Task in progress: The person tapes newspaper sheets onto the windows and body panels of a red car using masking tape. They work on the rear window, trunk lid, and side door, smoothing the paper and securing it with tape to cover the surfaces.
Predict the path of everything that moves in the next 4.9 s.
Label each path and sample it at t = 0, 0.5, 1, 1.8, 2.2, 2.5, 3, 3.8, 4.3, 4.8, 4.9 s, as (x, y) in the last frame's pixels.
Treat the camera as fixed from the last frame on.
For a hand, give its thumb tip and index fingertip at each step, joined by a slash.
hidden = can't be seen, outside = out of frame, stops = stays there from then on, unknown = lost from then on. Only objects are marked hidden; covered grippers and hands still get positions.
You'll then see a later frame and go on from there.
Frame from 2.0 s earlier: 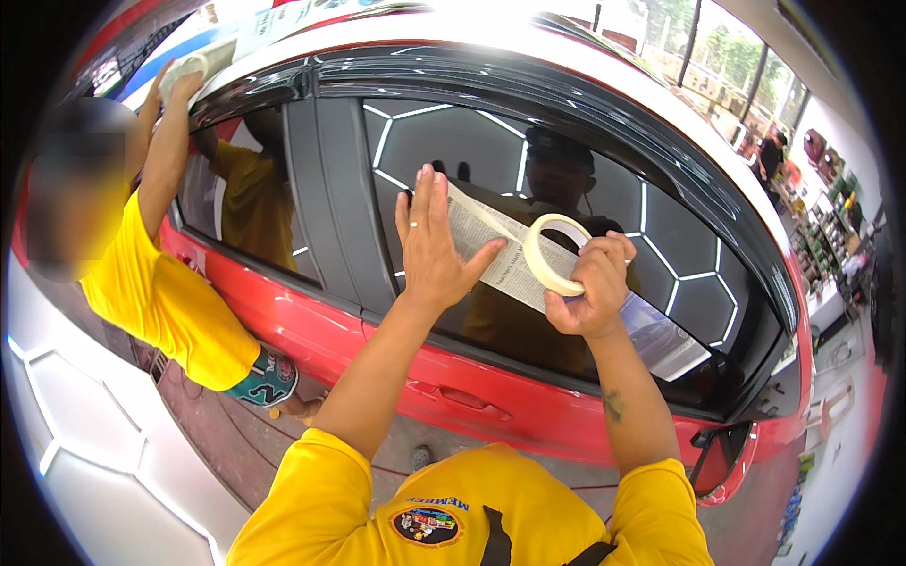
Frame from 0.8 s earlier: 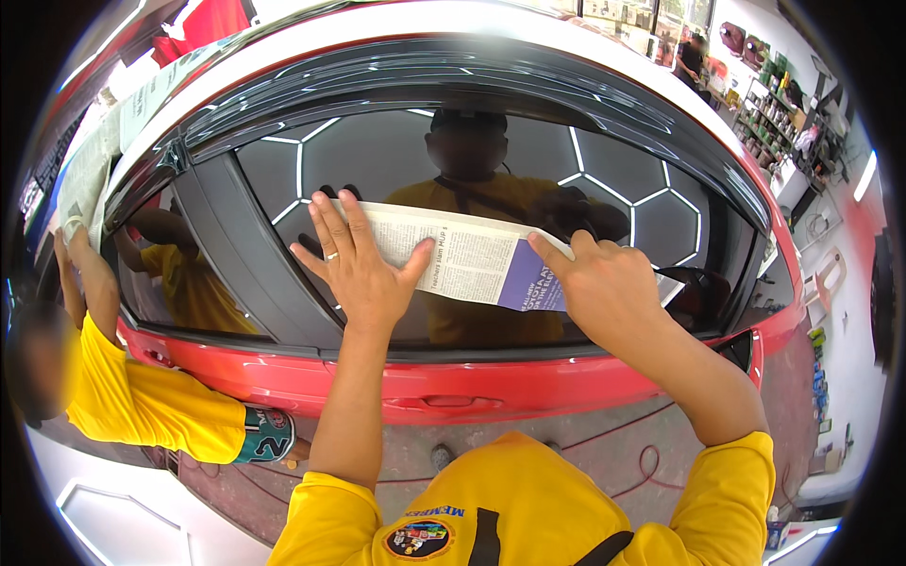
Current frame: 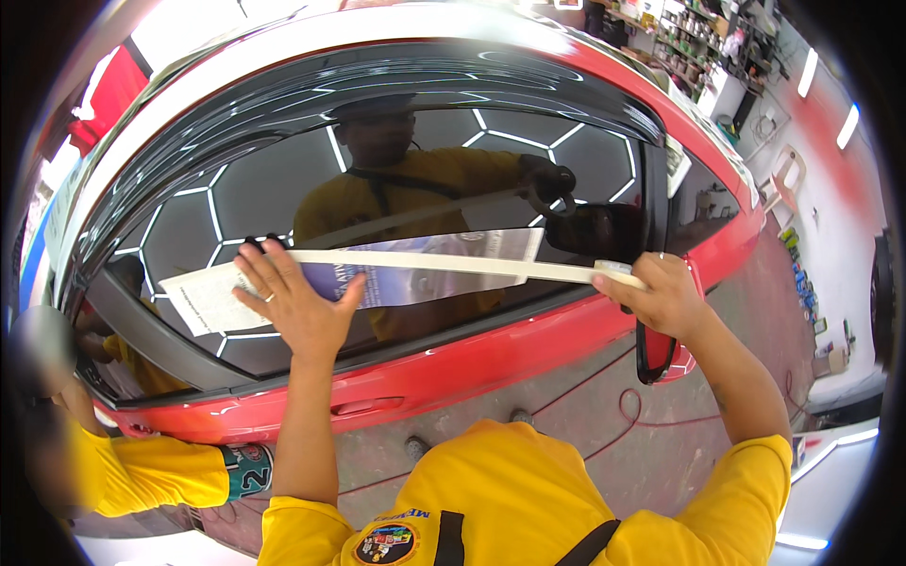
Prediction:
masking tape roll: (620, 277) (583, 234) (579, 233) (577, 240) (583, 319) (623, 345) (605, 402) (614, 366) (685, 381) (567, 212) (546, 207)
newspaper strip with colorful ads: hidden hidden hidden hidden hidden (192, 31) (239, 29) hidden (446, 321) (340, 324) (311, 306)
left hand: (352, 276)/(261, 242) (344, 272)/(260, 238) (377, 283)/(310, 233) (535, 290)/(536, 221) (567, 289)/(558, 221) (248, 64)/(225, 36) (182, 73)/(190, 61) unknown
right hand: (618, 290)/(589, 276) (592, 249)/(560, 227) (591, 248)/(558, 225) (584, 265)/(564, 238) (597, 294)/(592, 275) (628, 344)/(645, 304) (597, 398)/(649, 357) (565, 376)/(621, 321) (491, 334)/(493, 312) (498, 272)/(502, 259) (474, 254)/(485, 246)

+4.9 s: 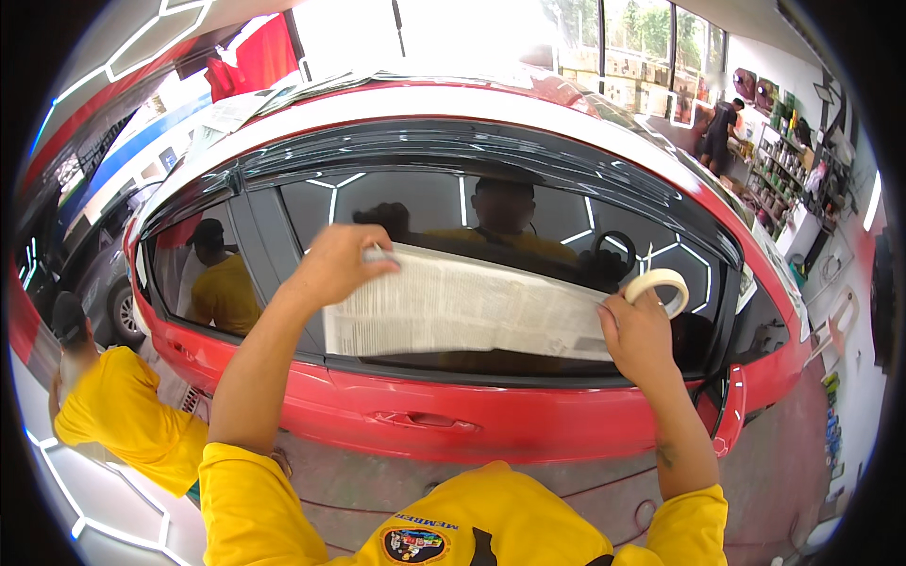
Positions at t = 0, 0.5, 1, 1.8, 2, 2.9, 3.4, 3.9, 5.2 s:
masking tape roll: (657, 294) (661, 310) (678, 338) (538, 246) (690, 309) (683, 291) (641, 315) (674, 316) (685, 312)
newspaper strip with colorful ads: (474, 310) (476, 297) (494, 305) (475, 289) (476, 293) (479, 286) (474, 307) (486, 298) (498, 297)
left hand: (387, 268)/(384, 252) (503, 321)/(499, 275) (508, 326)/(500, 270) (525, 327)/(517, 273) (528, 328)/(521, 272) (341, 235)/(343, 223) (353, 234)/(356, 223) (345, 233)/(346, 228) (342, 248)/(355, 237)
right hand: (601, 315)/(609, 312) (602, 311)/(618, 308) (633, 316)/(641, 323) (522, 276)/(536, 253) (644, 297)/(671, 285) (652, 308)/(658, 302) (579, 349)/(606, 303) (629, 336)/(636, 327) (655, 325)/(649, 305)

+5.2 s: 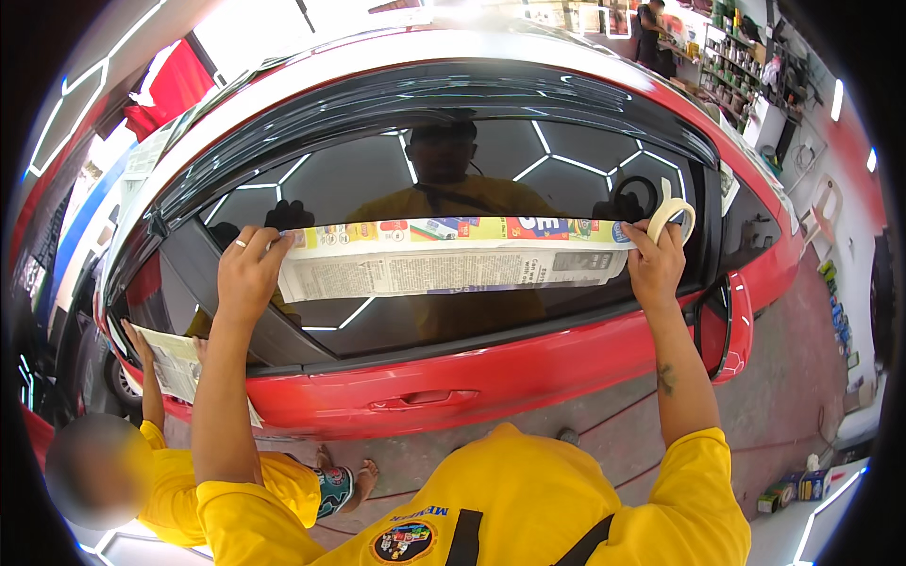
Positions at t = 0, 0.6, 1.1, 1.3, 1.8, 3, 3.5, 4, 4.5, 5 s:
masking tape roll: (670, 225) (662, 262) (664, 264) (666, 266) (571, 253) (626, 339) (593, 320) (642, 210) (663, 220) (615, 232)
newspaper strip with colorful ads: (453, 255) (452, 253) (465, 251) (466, 252) (464, 253) (459, 280) (526, 436) (452, 257) (452, 256) (443, 257)
left hand: (278, 251)/(287, 235) (371, 249)/(351, 211) (478, 254)/(485, 211) unknown
right hand: (639, 245)/(627, 224) (590, 264)/(620, 223) (588, 265)/(624, 224) (591, 267)/(627, 224) (490, 259)/(516, 207) (550, 358)/(551, 355) (559, 447)/(557, 397) (569, 244)/(592, 237) (589, 238)/(613, 235) (604, 256)/(642, 232)

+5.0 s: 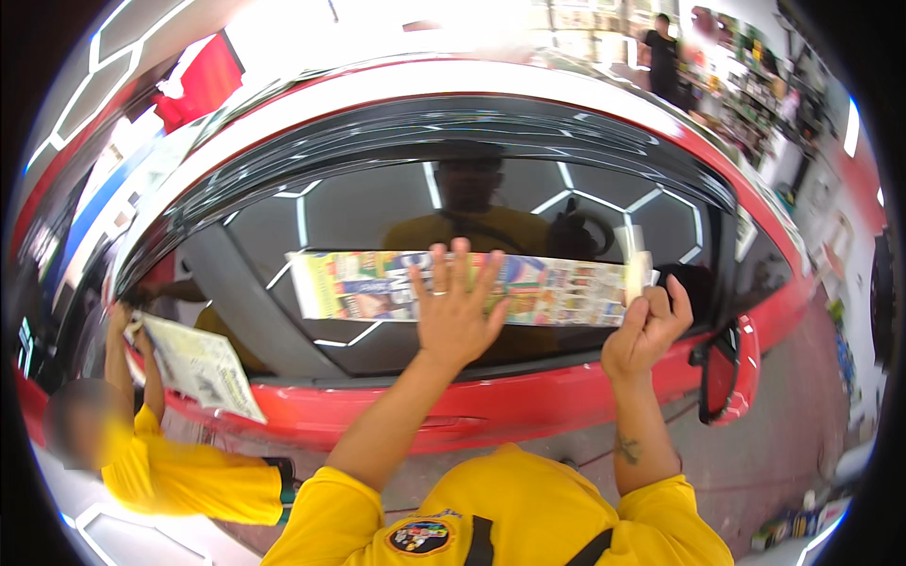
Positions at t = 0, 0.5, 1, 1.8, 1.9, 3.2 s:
masking tape roll: (634, 276) (521, 230) (492, 231) (464, 229) (474, 229) (502, 226)
newspaper strip with colorful ads: (464, 287) (457, 277) (460, 283) (438, 287) (450, 286) (447, 281)
left hand: (503, 300)/(494, 253) (509, 300)/(493, 254) (369, 286)/(343, 241) (272, 257)/(271, 258) (278, 257)/(276, 257) (309, 245)/(308, 245)
right hand: (622, 298)/(660, 277) (478, 268)/(481, 256) (470, 269)/(471, 255) (459, 272)/(472, 258) (460, 270)/(472, 257) (507, 253)/(504, 244)

